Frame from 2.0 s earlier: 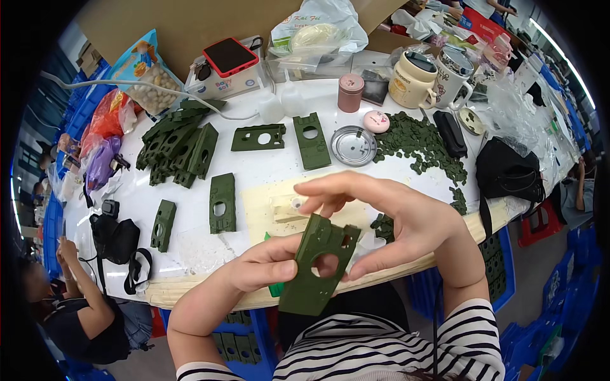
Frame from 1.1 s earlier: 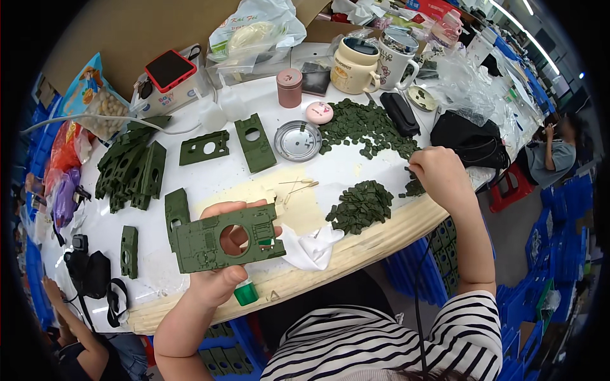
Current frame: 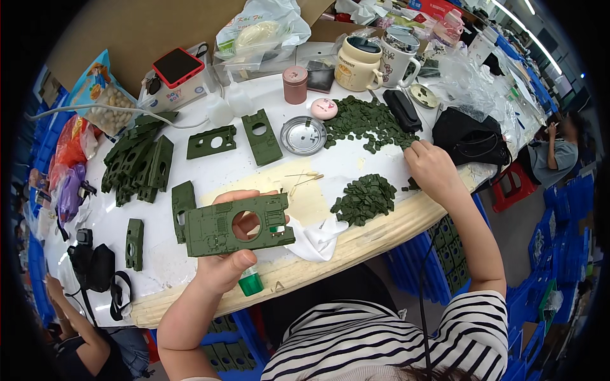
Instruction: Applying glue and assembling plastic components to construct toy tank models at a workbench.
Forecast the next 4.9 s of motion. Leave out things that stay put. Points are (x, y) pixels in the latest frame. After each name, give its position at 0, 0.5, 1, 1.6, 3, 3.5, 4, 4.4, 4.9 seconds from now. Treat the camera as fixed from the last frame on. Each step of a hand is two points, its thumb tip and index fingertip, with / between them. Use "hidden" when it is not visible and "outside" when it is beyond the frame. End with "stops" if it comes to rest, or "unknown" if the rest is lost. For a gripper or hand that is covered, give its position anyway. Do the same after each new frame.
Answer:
green plastic tank hull: (226, 217) (216, 210) (208, 203) (217, 205) (229, 212) (224, 209) (216, 208) (221, 213) (229, 192)
small green plastic hatch piece: hidden (326, 130) (284, 175) (277, 200) (274, 219) hidden hidden hidden hidden
right hand: (413, 161)/(416, 160) (347, 139)/(341, 131) (294, 175)/(287, 169) (289, 202)/(287, 196) (288, 222)/(293, 212) (288, 221)/(280, 214) (289, 230)/(272, 215) (283, 231)/(264, 176) (284, 223)/(278, 169)

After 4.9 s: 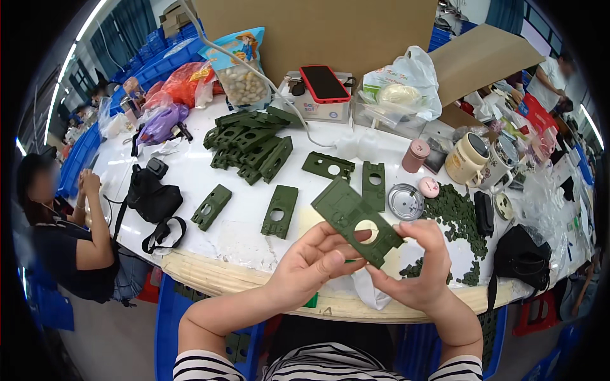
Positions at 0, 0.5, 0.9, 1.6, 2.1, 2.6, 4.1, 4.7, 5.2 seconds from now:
green plastic tank hull: (356, 222) (257, 236) (241, 214) (255, 210) stops
green plastic tank hull: (212, 207) (212, 207) (212, 207) (212, 207) (213, 205) (328, 254) (359, 226) (360, 231) (358, 237)
small green plastic hatch piece: hidden hidden hidden hidden hidden hidden (425, 201) (400, 226) (393, 238)
left hand: (340, 252)/(351, 220) (248, 245)/(252, 221) (237, 215)/(234, 200) (246, 210)/(245, 186) (218, 211)/(200, 175) (309, 270)/(323, 196) (356, 253)/(360, 202) (356, 258)/(360, 208) (357, 265)/(360, 217)
right hand: (375, 263)/(404, 225) (354, 285)/(370, 245) (361, 266)/(367, 246) (359, 269)/(364, 250) (364, 266)/(370, 248) (355, 279)/(372, 221) (433, 207)/(429, 198) (406, 229)/(400, 218) (401, 240)/(399, 234)

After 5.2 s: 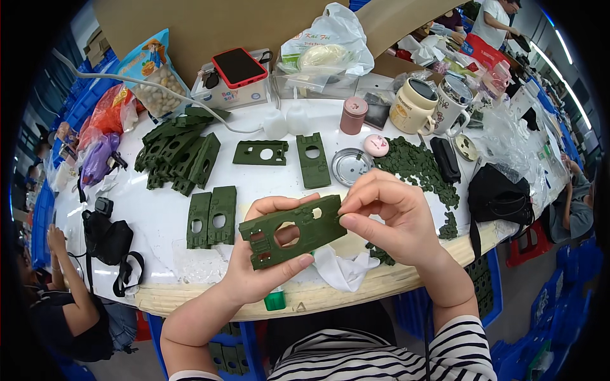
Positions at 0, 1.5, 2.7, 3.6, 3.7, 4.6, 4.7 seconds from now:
green plastic tank hull: (294, 231) (300, 241) (292, 227) (283, 218) (277, 217) (280, 218) (282, 219)
small green plastic hatch piece: (339, 218) (327, 220) hidden hidden hidden hidden hidden
small green plastic hatch piece: hidden hidden (366, 243) (349, 247) (332, 241) hidden hidden
left hand: (308, 258)/(296, 204) (317, 266)/(306, 218) (309, 259)/(288, 196) (299, 246)/(273, 190) (293, 242)/(264, 190) (300, 239)/(273, 191) (302, 241)/(276, 191)
right hand: (349, 219)/(345, 211) (335, 226)/(342, 224) (379, 242)/(379, 236) (358, 247)/(360, 241) (343, 246)/(348, 240) (373, 235)/(374, 233) (364, 239)/(366, 234)

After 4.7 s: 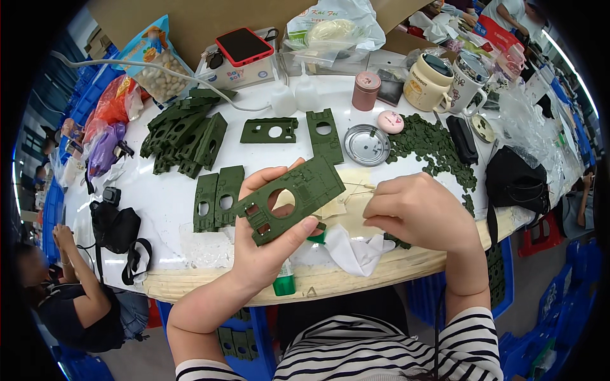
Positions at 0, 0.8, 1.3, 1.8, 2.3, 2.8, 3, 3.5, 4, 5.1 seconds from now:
green plastic tank hull: (291, 198) (330, 232) (340, 244) (339, 243) (339, 243) (338, 241) (338, 241) (339, 243) (341, 247) (309, 228)
small green plastic hatch piece: hidden (367, 177) (345, 214) (329, 229) hidden hidden hidden hidden hidden hidden
left hand: (312, 222)/(284, 169) (332, 260)/(344, 198) (336, 265)/(351, 214) (340, 265)/(352, 225) (341, 265)/(353, 226) (343, 266)/(355, 226) (344, 263)/(354, 224) (341, 266)/(352, 218) (341, 272)/(353, 215) (330, 261)/(320, 190)
right hand: (379, 220)/(381, 215) (375, 182)/(368, 174) (355, 220)/(357, 217) (342, 236)/(346, 230) (338, 233)/(347, 225) (339, 232)/(345, 224) (341, 231)/(347, 224) (339, 231)/(349, 220) (344, 233)/(350, 211) (451, 185)/(458, 183)

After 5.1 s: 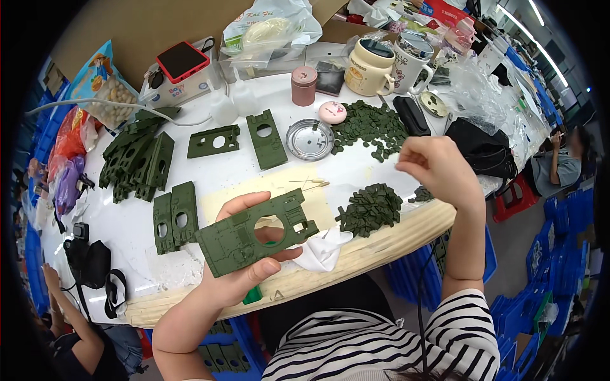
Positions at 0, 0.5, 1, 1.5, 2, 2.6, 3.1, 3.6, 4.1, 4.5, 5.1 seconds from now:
green plastic tank hull: (255, 233) (261, 230) (261, 225) (241, 214) (234, 206) (235, 206) (235, 206) (236, 206) (237, 207) (238, 209) (239, 212)
small green plastic hatch piece: hidden hidden hidden (309, 155) (285, 220) (281, 220) (280, 220) hidden hidden hidden hidden
left hand: (280, 263)/(263, 194) (282, 257)/(271, 192) (277, 247)/(274, 189) (240, 229)/(250, 171) (234, 214)/(240, 167) unknown
right hand: (403, 166)/(410, 162) (430, 174)/(431, 169) (431, 171)/(433, 170) (329, 154)/(328, 143) (298, 219)/(300, 212) (296, 224)/(301, 218) (294, 225)/(302, 218) (295, 224)/(301, 218) (294, 221)/(305, 212) stops

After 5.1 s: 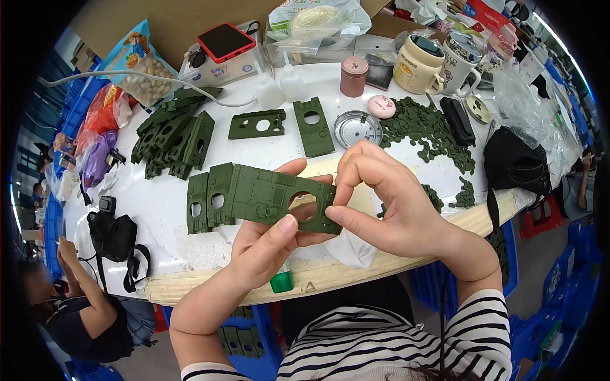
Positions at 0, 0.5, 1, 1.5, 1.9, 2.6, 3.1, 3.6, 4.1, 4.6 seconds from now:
green plastic tank hull: (197, 203) (197, 203) (197, 203) (197, 203) (197, 203) (197, 205) (168, 240) (202, 364) (232, 372) (212, 367)
green plastic tank hull: (285, 199) (288, 199) (212, 221) (176, 212) (179, 211) (177, 202) (151, 234) (195, 363) (221, 371) (201, 367)
green plastic tank hull: (220, 194) (220, 194) (220, 194) (220, 194) (220, 194) (217, 212) (189, 252) (209, 364) (245, 372) (248, 374)
left hand: (292, 213)/(298, 161) (290, 210)/(299, 158) (194, 230)/(204, 197) (169, 211)/(164, 201) (170, 205)/(162, 202) (212, 216)/(190, 223) (177, 259)/(164, 258) (204, 369)/(199, 371) (243, 378)/(234, 379) (222, 370)/(216, 373)
right hand: (338, 214)/(352, 204) (346, 198)/(355, 192) (355, 170)/(365, 171) (350, 171)/(359, 171) (348, 177)/(359, 174) (343, 189)/(352, 184) (346, 177)/(354, 173) (346, 179)/(350, 172) (342, 184)/(349, 178) (346, 184)/(349, 179)

